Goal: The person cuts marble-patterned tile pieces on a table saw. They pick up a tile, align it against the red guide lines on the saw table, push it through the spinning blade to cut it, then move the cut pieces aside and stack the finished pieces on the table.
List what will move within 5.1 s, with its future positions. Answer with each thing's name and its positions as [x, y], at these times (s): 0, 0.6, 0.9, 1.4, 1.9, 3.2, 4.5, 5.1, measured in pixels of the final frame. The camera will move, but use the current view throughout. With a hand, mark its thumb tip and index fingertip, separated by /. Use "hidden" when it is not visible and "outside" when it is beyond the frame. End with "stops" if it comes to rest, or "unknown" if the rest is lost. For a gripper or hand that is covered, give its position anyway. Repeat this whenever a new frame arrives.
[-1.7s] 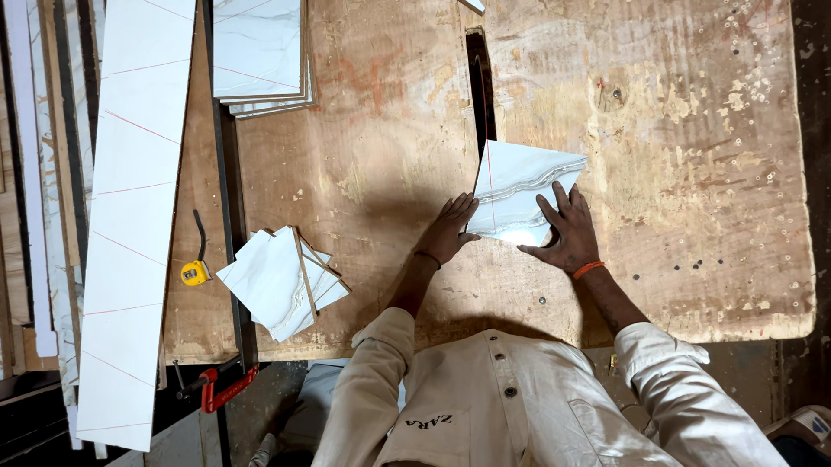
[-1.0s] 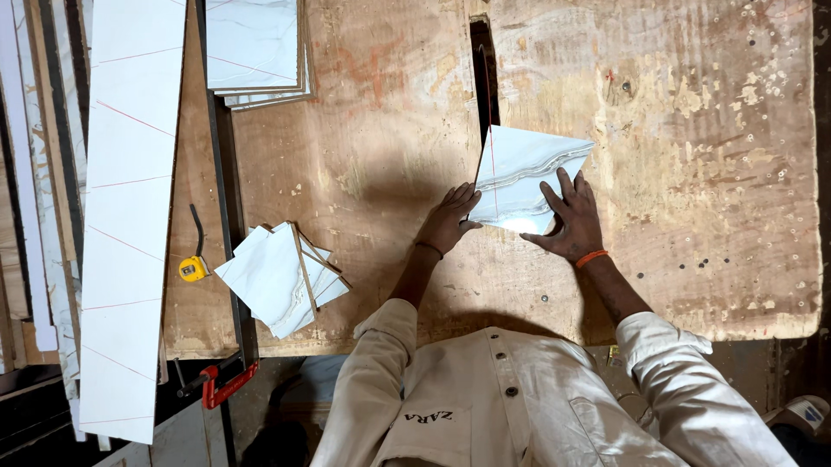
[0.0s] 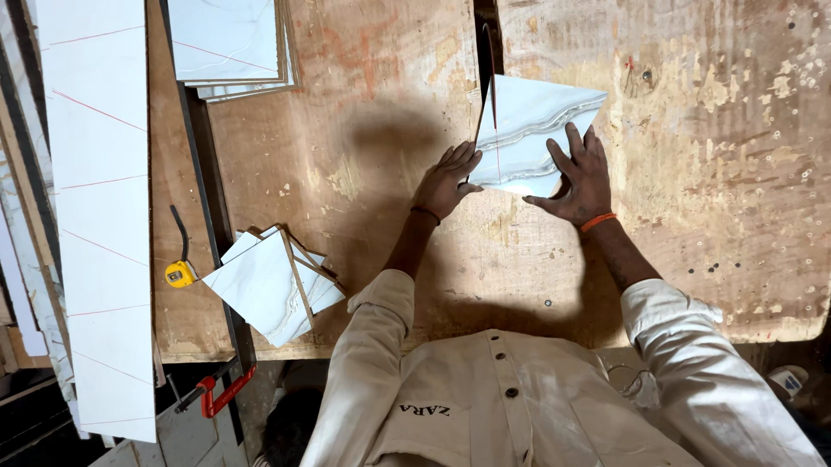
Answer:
small marble tile with grey wavy veins: [536, 134] [534, 80] outside [518, 239] [280, 284] [252, 283] stops
long marble tile with red guide lines: [223, 36] [223, 36] [223, 36] [223, 36] [223, 36] [471, 141] [625, 146] [627, 142]
left hand: [485, 188]/[485, 145] [486, 147]/[486, 101] [418, 29]/outside [485, 268]/[455, 237] [321, 280]/[301, 285] [395, 221]/[396, 200] [488, 192]/[469, 150] [489, 189]/[472, 146]
right hand: [521, 200]/[543, 133] [513, 159]/[532, 89] [554, 88]/[583, 17] [518, 304]/[524, 266] [352, 326]/[329, 288] [470, 258]/[473, 243] [531, 222]/[570, 172] [525, 223]/[557, 167]

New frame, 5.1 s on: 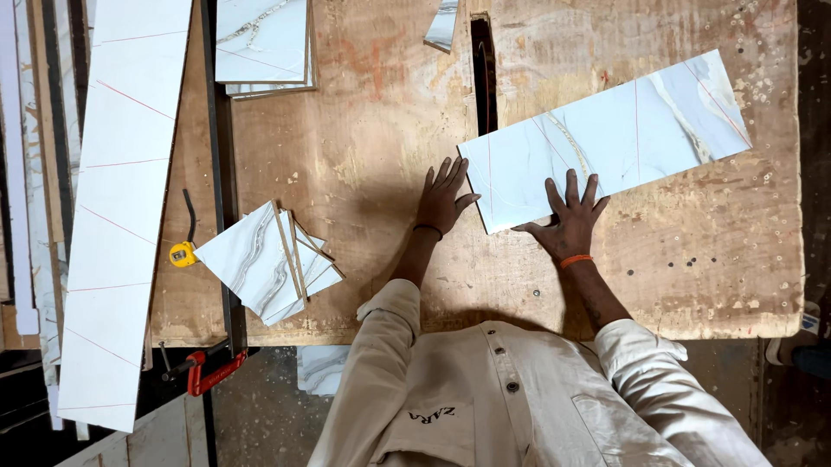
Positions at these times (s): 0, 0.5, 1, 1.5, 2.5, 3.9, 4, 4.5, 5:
long marble tile with red guide lines: [605, 141] [605, 132] [605, 118] [605, 102] [600, 52] [549, 213] [546, 206] [546, 196] [547, 188]
left hand: [483, 194]/[467, 155] [479, 182]/[467, 148] [478, 170]/[467, 137] [478, 157]/[468, 124] [479, 108]/[466, 72] [467, 245]/[440, 184] [464, 239]/[439, 177] [461, 231]/[438, 167] [463, 227]/[439, 159]
right hand: [516, 229]/[546, 176] [511, 223]/[542, 166] [509, 211]/[542, 156] [506, 197]/[540, 138] [498, 147]/[536, 79] [527, 261]/[543, 217] [524, 254]/[539, 210] [522, 246]/[540, 204] [521, 242]/[540, 199]

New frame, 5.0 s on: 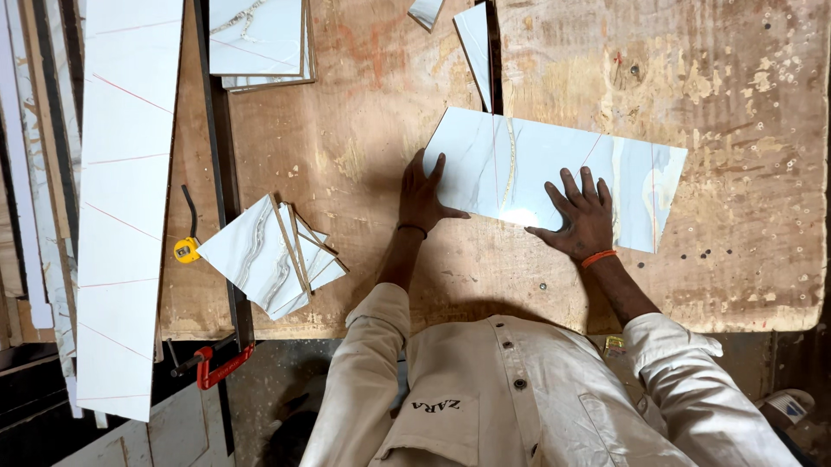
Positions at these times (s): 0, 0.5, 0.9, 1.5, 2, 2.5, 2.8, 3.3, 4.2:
long marble tile with red guide lines: [554, 178] [555, 163] [555, 144] [555, 75] [615, 229] [497, 224] [503, 199] [504, 164] [504, 153]
trapezoid marble tile with faint veins: hidden hidden hidden hidden [376, 231] [255, 266] stops
left hand: [469, 217]/[443, 148] [468, 206]/[444, 134] [468, 190]/[442, 115] [468, 130]/[439, 49] [415, 276]/[365, 245] [393, 284]/[358, 249] [483, 273]/[464, 213] [472, 239]/[456, 178] [472, 229]/[455, 168]
right hand: [528, 232]/[548, 188] [526, 219]/[547, 173] [525, 203]/[545, 153] [519, 135]/[544, 78] [563, 280]/[583, 239] [538, 272]/[565, 219] [540, 246]/[567, 196] [541, 211]/[572, 165] [541, 202]/[574, 154]

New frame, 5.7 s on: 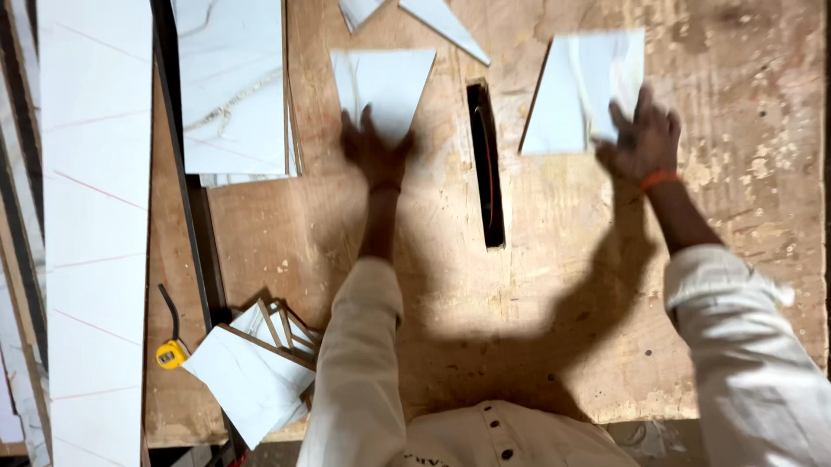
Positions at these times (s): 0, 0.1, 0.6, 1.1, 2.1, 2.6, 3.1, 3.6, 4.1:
long marble tile with red guide lines: [588, 95] [592, 148] [525, 298] [488, 291] [535, 252] [532, 244] [532, 239] [532, 232] [531, 218]
trapezoid marble tile with a gold vein: [382, 95] [372, 128] [237, 373] stops
left hand: [418, 124]/[363, 91] [412, 169]/[356, 138] [331, 352]/[282, 345] [497, 346]/[466, 317] [481, 295]/[480, 268] [476, 288]/[475, 257] [475, 283]/[476, 255] [475, 277]/[476, 250] [477, 262]/[477, 233]
right hand: [580, 141]/[618, 88] [586, 203]/[610, 154] [525, 361]/[542, 325] [514, 332]/[554, 287] [525, 308]/[545, 258] [522, 303]/[540, 254] [520, 298]/[538, 249] [519, 293]/[539, 242] [517, 279]/[536, 224]

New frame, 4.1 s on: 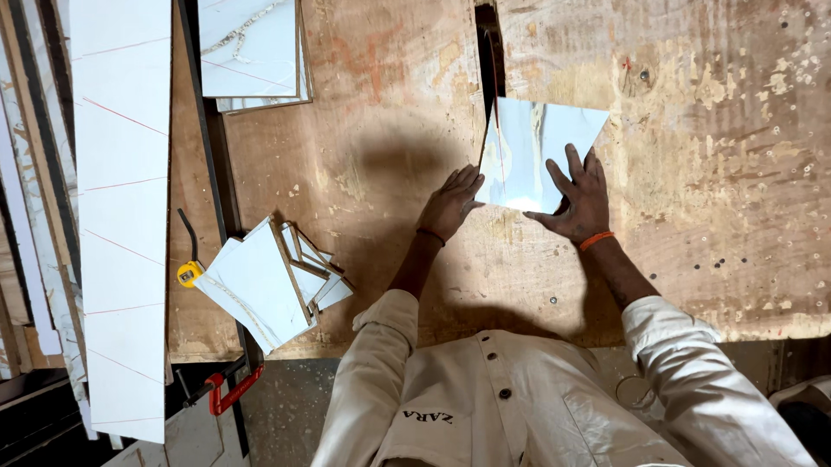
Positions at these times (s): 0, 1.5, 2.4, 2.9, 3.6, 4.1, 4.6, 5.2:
long marble tile with red guide lines: [540, 153] [552, 159] [544, 124] [541, 93] [579, 166] [362, 297] [285, 289] [258, 293]
long marble tile with gold veins: [248, 45] [248, 45] [248, 45] [248, 45] [248, 45] [248, 45] outside [351, 103]
left hand: [484, 201]/[485, 171] [448, 246]/[441, 226] [450, 246]/[443, 226] [452, 250]/[444, 230] [463, 244]/[453, 227] [394, 269]/[369, 266] [309, 283]/[272, 292] [426, 238]/[411, 212]
right hand: [524, 217]/[544, 158] [530, 229]/[551, 179] [519, 194]/[541, 136] [514, 169]/[539, 109] [546, 226]/[577, 171] [429, 315]/[420, 265] [335, 91]/[374, 68] [482, 167]/[474, 146]

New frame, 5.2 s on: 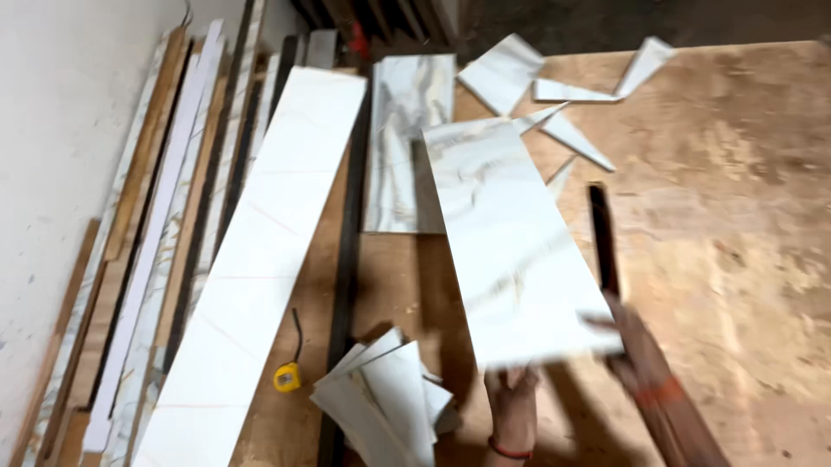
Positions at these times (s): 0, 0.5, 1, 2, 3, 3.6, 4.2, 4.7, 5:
long marble tile with gold veins: [514, 243] [699, 411] [673, 386] [733, 327] [736, 302] [736, 285] [732, 260] [726, 231] [748, 209]
left hand: [533, 375]/[509, 346] [544, 377]/[532, 362] [553, 430]/[523, 365] [579, 349]/[558, 303] [577, 325]/[562, 286] [580, 315]/[565, 275] [580, 293]/[566, 254] [582, 258]/[568, 220] [570, 258]/[537, 217]
right hand: [596, 312]/[580, 293] outside/[691, 451] [666, 450]/[673, 396] [623, 400]/[645, 340] [623, 381]/[645, 321] [623, 368]/[644, 310] [621, 340]/[643, 285] [617, 300]/[638, 245] [636, 280]/[651, 225]

